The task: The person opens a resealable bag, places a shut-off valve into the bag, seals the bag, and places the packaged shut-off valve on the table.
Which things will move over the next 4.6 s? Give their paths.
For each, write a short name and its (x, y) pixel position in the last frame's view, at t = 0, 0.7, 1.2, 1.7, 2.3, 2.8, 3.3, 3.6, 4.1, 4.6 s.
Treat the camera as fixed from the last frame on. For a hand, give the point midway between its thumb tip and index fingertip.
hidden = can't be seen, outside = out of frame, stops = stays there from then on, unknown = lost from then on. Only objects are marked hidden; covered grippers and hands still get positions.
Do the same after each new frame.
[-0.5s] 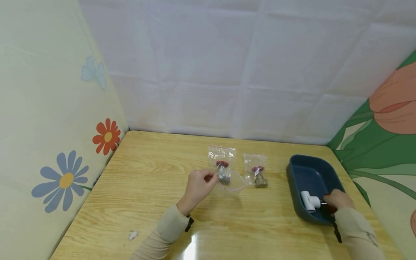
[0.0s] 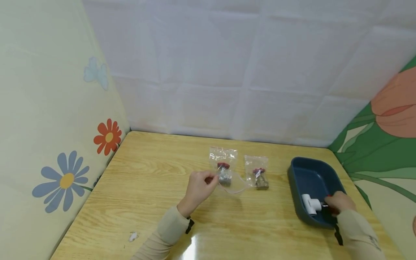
white shut-off valve with red handwheel: hidden (316, 203) (314, 202) (313, 200) (315, 192) (313, 184) (306, 178) (300, 175) (288, 171) (278, 167)

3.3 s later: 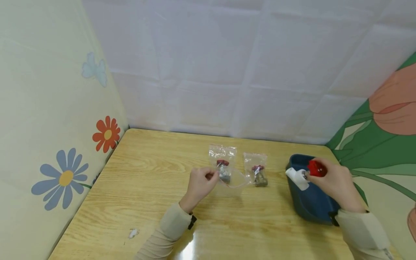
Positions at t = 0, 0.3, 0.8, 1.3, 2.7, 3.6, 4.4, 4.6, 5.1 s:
white shut-off valve with red handwheel: (305, 175) (299, 171) (288, 167) (277, 164) (242, 168) (236, 172) (233, 176) stops
right hand: (314, 169) (309, 165) (297, 162) (286, 158) (250, 162) (240, 168) (233, 178) (231, 178) (229, 177)

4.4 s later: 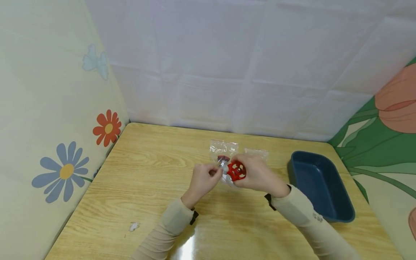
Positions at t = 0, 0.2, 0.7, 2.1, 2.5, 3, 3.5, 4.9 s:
white shut-off valve with red handwheel: (234, 173) (233, 173) (232, 173) (230, 178) (229, 178) (229, 180) (229, 184) (228, 187)
right hand: (234, 174) (232, 175) (230, 174) (228, 178) (227, 179) (229, 182) (230, 187) (236, 180)

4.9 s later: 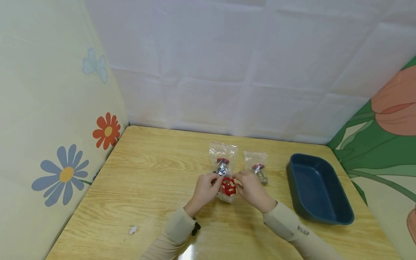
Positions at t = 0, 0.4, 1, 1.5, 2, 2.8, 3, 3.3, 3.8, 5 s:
right hand: (236, 182) (241, 181) (243, 186) (245, 185) (248, 183) (250, 180) stops

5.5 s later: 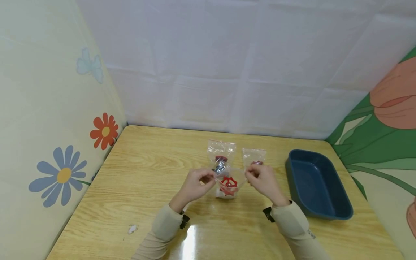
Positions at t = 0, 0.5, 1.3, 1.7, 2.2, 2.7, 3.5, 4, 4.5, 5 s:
left hand: (218, 181) (220, 185) (221, 192) (221, 191) (218, 191) (220, 190) (229, 183) stops
right hand: (248, 175) (248, 175) (247, 174) (248, 176) (231, 190) (233, 189) (232, 189) (235, 183) stops

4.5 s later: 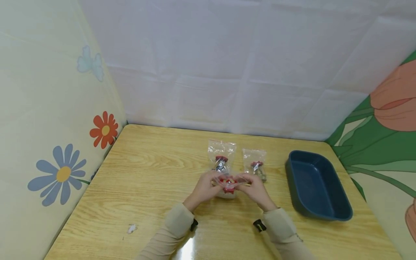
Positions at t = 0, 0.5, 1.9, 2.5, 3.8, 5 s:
left hand: (228, 184) (228, 181) (226, 179) (219, 172) (216, 172) (215, 174)
right hand: (236, 185) (237, 183) (240, 179) (246, 178) stops

